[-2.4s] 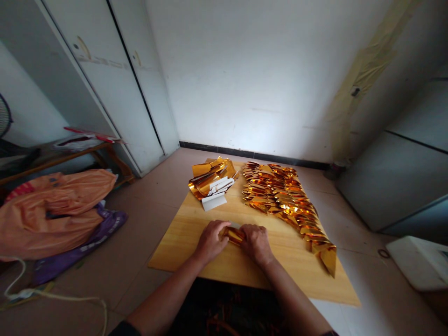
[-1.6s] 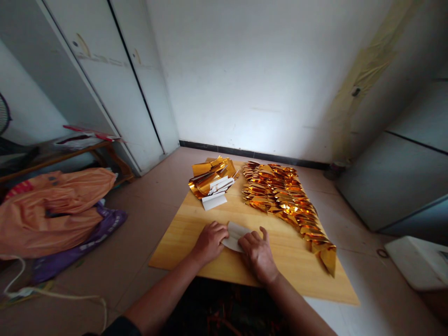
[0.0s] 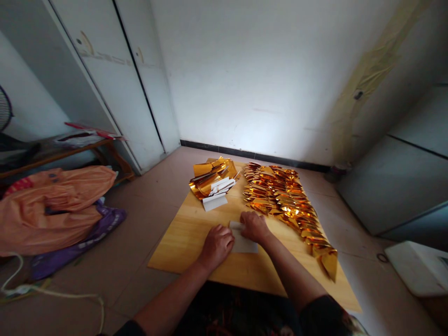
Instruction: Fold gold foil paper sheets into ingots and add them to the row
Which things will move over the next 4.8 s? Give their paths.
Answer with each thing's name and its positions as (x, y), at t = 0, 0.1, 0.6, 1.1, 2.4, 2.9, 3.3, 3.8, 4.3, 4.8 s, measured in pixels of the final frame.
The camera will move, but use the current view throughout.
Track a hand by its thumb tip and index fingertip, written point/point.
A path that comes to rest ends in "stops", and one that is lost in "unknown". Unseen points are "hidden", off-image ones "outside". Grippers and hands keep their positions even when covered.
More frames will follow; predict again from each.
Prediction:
left hand: (233, 239)/(232, 245) (232, 239)/(232, 245) (229, 239)/(231, 242) (234, 241)/(234, 244) (232, 240)/(235, 241) (232, 240)/(236, 240) stops
right hand: (246, 229)/(241, 221) (247, 228)/(240, 218) (240, 237)/(238, 238) (246, 242)/(241, 242) (252, 242)/(248, 238) (254, 241)/(249, 239) (246, 229)/(243, 229) (235, 228)/(242, 228) (250, 231)/(250, 230) (264, 229)/(263, 230)

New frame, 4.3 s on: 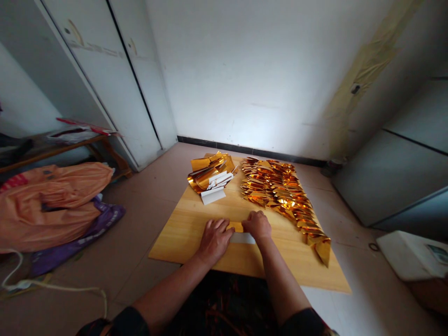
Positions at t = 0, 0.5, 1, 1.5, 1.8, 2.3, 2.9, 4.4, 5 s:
left hand: (230, 232)/(235, 230) (229, 233)/(235, 230) (233, 238)/(236, 231) (231, 230)/(238, 229) (236, 238)/(240, 232) (239, 235)/(239, 234) (237, 236)/(239, 237) (235, 240)/(243, 236) (235, 240)/(243, 236)
right hand: (248, 223)/(248, 222) (261, 221)/(260, 222) (247, 238)/(242, 233) (244, 238)/(239, 229) (246, 241)/(242, 232) (247, 234)/(244, 234) (247, 232)/(245, 235) (251, 229)/(246, 228) (249, 227)/(246, 225)

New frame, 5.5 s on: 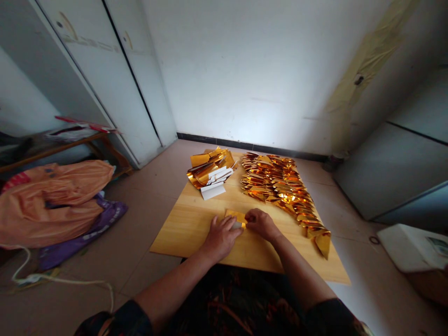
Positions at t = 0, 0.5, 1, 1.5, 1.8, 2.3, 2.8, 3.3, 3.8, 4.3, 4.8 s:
left hand: (235, 234)/(243, 231) (234, 226)/(234, 227) (228, 226)/(232, 228) (234, 231)/(233, 230) (233, 229)/(233, 232) (229, 229)/(233, 229) (232, 229)/(232, 230) (230, 231)/(231, 231) (225, 233)/(230, 233) stops
right hand: (250, 224)/(246, 221) (245, 228)/(242, 231) (240, 232)/(237, 230) (239, 230)/(237, 230) (243, 226)/(239, 226) (239, 230)/(236, 228) (238, 230)/(235, 228) (236, 229)/(235, 228) (234, 223)/(235, 226) stops

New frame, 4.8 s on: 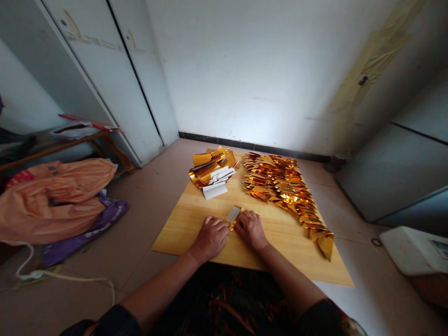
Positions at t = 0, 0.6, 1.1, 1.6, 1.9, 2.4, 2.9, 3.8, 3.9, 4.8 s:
left hand: (227, 234)/(231, 233) (228, 233)/(233, 233) (230, 233)/(233, 234) (227, 221)/(226, 223) (228, 223)/(229, 226) (230, 230)/(230, 227) (231, 229)/(231, 226) (230, 236)/(235, 230) (231, 236)/(235, 230) (231, 236)/(240, 226)
right hand: (237, 222)/(239, 226) (242, 222)/(238, 222) (245, 221)/(239, 222) (235, 234)/(234, 237) (240, 233)/(237, 233) (241, 231)/(239, 233) (244, 230)/(241, 230) (242, 222)/(244, 223) stops

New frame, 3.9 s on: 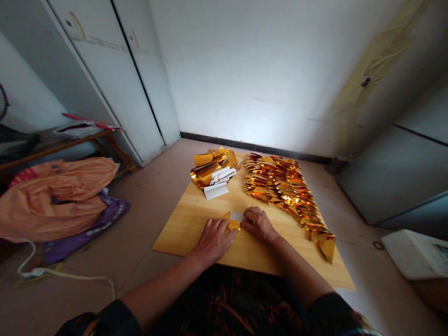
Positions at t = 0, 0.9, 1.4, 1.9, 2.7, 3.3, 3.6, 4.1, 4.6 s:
left hand: (232, 237)/(236, 231) (232, 237)/(240, 227) (232, 237)/(240, 228) (234, 238)/(240, 227) (228, 226)/(228, 226) (228, 228)/(228, 227) stops
right hand: (242, 223)/(245, 225) (241, 222)/(245, 223) (242, 222)/(245, 222) (246, 221)/(245, 220) (239, 236)/(235, 230) (236, 229)/(236, 232) (239, 228)/(233, 228) (234, 227)/(232, 228) (235, 224)/(233, 226)

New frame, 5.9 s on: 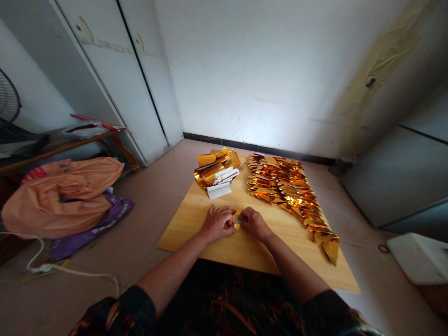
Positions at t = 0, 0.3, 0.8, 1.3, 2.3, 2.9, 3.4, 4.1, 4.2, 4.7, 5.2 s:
left hand: (234, 230)/(231, 227) (234, 230)/(231, 226) (238, 225)/(234, 223) (240, 223)/(237, 220) (229, 216)/(234, 213) (229, 219)/(236, 215) (233, 220)/(233, 223) (234, 214)/(239, 214) (234, 214)/(239, 213) (233, 214)/(239, 209) (233, 213)/(239, 206)
right hand: (245, 223)/(240, 222) (245, 223)/(241, 222) (243, 230)/(237, 224) (243, 227)/(237, 222) (237, 225)/(238, 227) (237, 225)/(235, 224) (244, 227)/(243, 230) (252, 219)/(250, 220) stops

